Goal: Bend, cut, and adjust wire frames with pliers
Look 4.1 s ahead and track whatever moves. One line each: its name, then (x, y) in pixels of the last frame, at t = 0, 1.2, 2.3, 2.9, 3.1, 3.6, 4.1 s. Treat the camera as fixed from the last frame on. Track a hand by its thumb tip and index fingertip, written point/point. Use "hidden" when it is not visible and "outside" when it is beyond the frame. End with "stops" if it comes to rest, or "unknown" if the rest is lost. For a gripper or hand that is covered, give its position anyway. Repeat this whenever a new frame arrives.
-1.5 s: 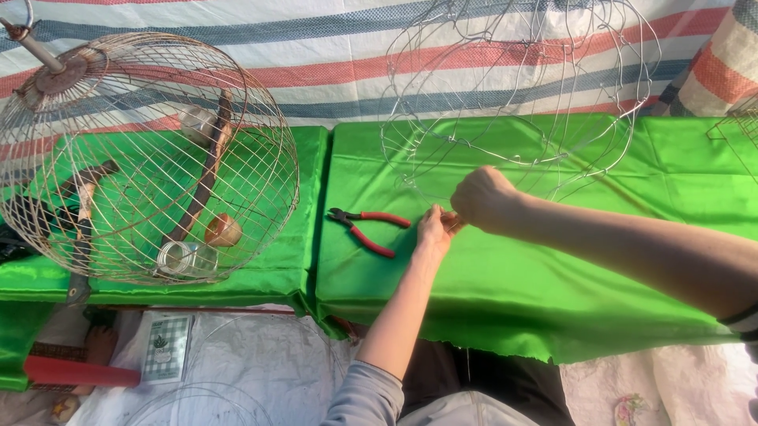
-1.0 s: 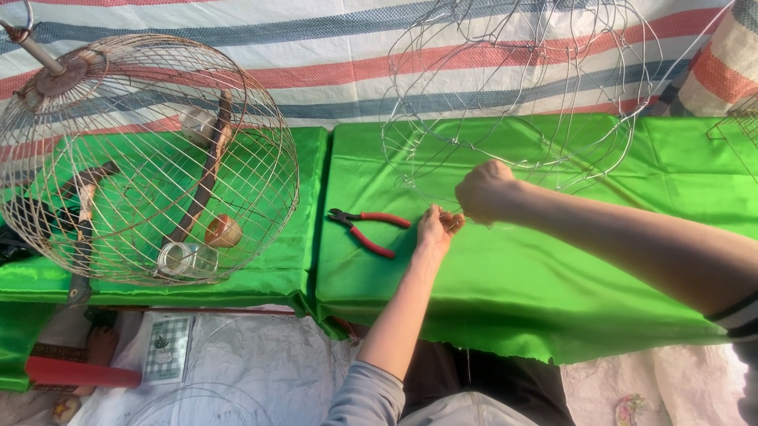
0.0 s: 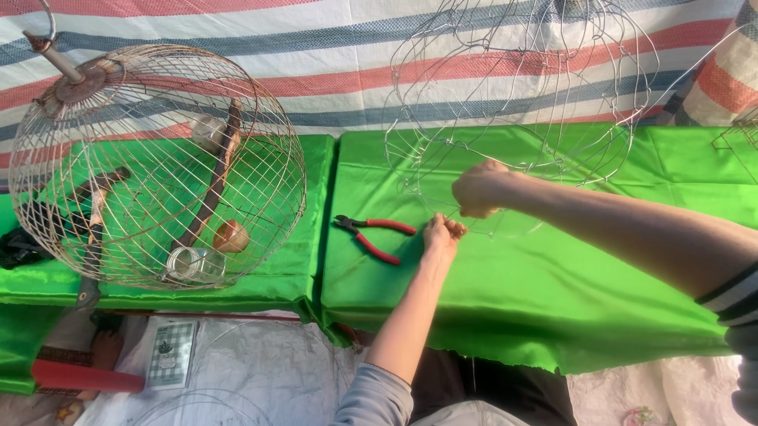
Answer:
right hand: (466, 211)/(478, 208) (539, 202)/(535, 188) (530, 184)/(533, 173) (519, 188)/(535, 158) (521, 184)/(534, 154) (535, 178)/(535, 164) (543, 167)/(538, 154)

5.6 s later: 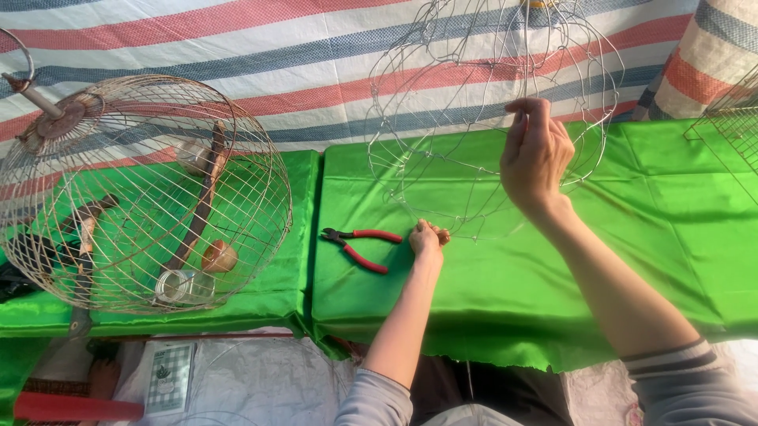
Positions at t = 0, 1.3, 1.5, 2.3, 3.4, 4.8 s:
left hand: (417, 222)/(429, 225) (427, 218)/(437, 223) (430, 218)/(440, 223) (434, 220)/(443, 225) stops
right hand: (529, 111)/(513, 107) (541, 76)/(526, 85) (554, 76)/(541, 83) (524, 250)/(508, 236) (451, 239)/(445, 233) (458, 245)/(462, 223)

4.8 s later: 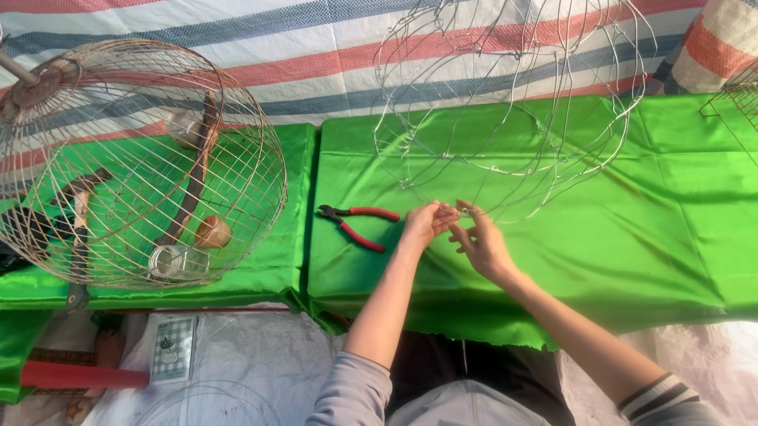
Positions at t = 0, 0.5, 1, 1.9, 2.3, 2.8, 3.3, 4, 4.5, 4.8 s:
red-handled cutting pliers: (348, 220) (348, 220) (348, 220) (351, 221) (337, 241) (459, 268) (436, 248) (424, 246) stops
right hand: (453, 225)/(458, 202) (461, 239)/(466, 208) (389, 256)/(391, 245) (352, 230)/(356, 215) (355, 262)/(349, 249) (456, 275)/(452, 275) (426, 246)/(430, 245) (413, 238)/(421, 237) stops

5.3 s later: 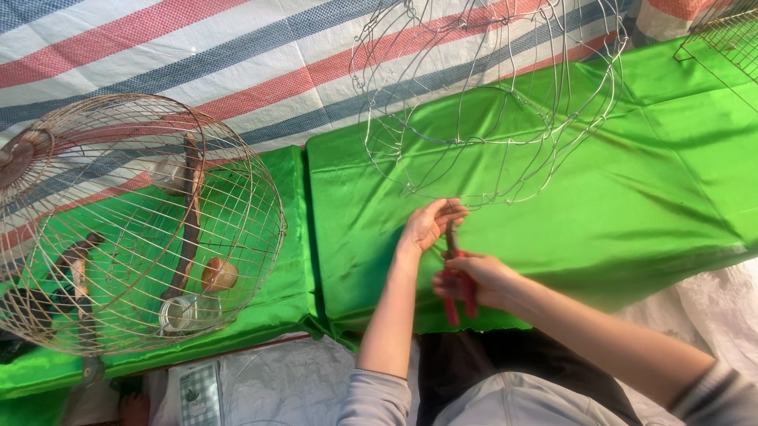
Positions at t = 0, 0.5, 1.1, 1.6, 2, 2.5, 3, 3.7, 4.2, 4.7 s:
red-handled cutting pliers: (454, 260) (632, 152) (614, 125) (616, 95) (593, 74) (589, 98) (579, 232) (488, 254) (478, 256) (472, 252)
silver wire cage frame: (489, 86) (489, 82) (485, 81) (475, 70) (451, 79) (468, 89) (460, 87) (458, 81) (458, 87) (459, 87)
left hand: (444, 200)/(456, 200) (452, 203)/(457, 201) (449, 203)/(454, 200) (447, 198)/(452, 196) (461, 207)/(465, 203) (465, 209)/(469, 207) (458, 203)/(469, 205) stops
right hand: (446, 265)/(445, 256) (619, 144)/(609, 154) (591, 128)/(598, 121) (594, 103)/(599, 94) (570, 87)/(577, 79) (578, 104)/(578, 102) (576, 238)/(559, 234) (478, 253)/(475, 254) (466, 252)/(469, 256) (462, 261)/(467, 259)

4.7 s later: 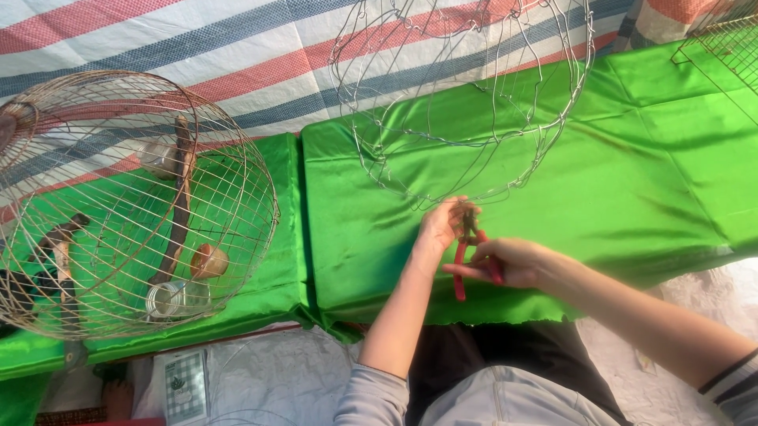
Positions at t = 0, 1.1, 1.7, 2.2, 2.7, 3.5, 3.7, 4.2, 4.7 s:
right hand: (461, 254)/(466, 252) (455, 242)/(458, 245) (459, 239)/(460, 238) (468, 242)/(467, 235) (469, 243)/(469, 239) (458, 237)/(463, 241) (451, 240)/(459, 249) (458, 229)/(466, 234) (458, 231)/(464, 236)

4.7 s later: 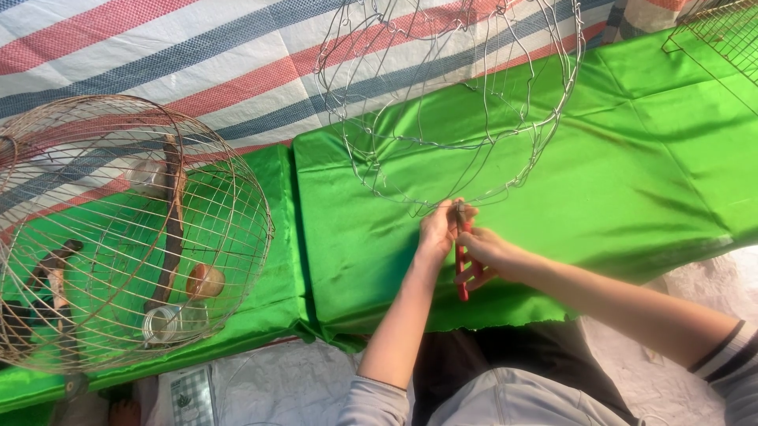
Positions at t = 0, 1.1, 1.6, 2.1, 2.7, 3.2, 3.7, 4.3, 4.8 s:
red-handled cutting pliers: (463, 245) (491, 251) (490, 244) (486, 250) (493, 238) stops
silver wire cage frame: (450, 82) (451, 89) (454, 85) (454, 82) (451, 66) (455, 60) (456, 61) (460, 72) (457, 69)
left hand: (450, 201)/(461, 202) (461, 207)/(464, 208) (453, 214)/(457, 203) (446, 209)/(450, 210) (460, 199)/(464, 199) (467, 194)/(471, 193) (469, 194)/(474, 192) (475, 202)/(480, 204) (473, 201)/(477, 202)
right hand: (454, 238)/(461, 241) (496, 259)/(487, 254) (497, 257)/(486, 240) (493, 265)/(479, 241) (500, 262)/(493, 227) (485, 250)/(492, 219) (478, 241)/(486, 217) (480, 248)/(491, 226) (478, 246)/(492, 225)

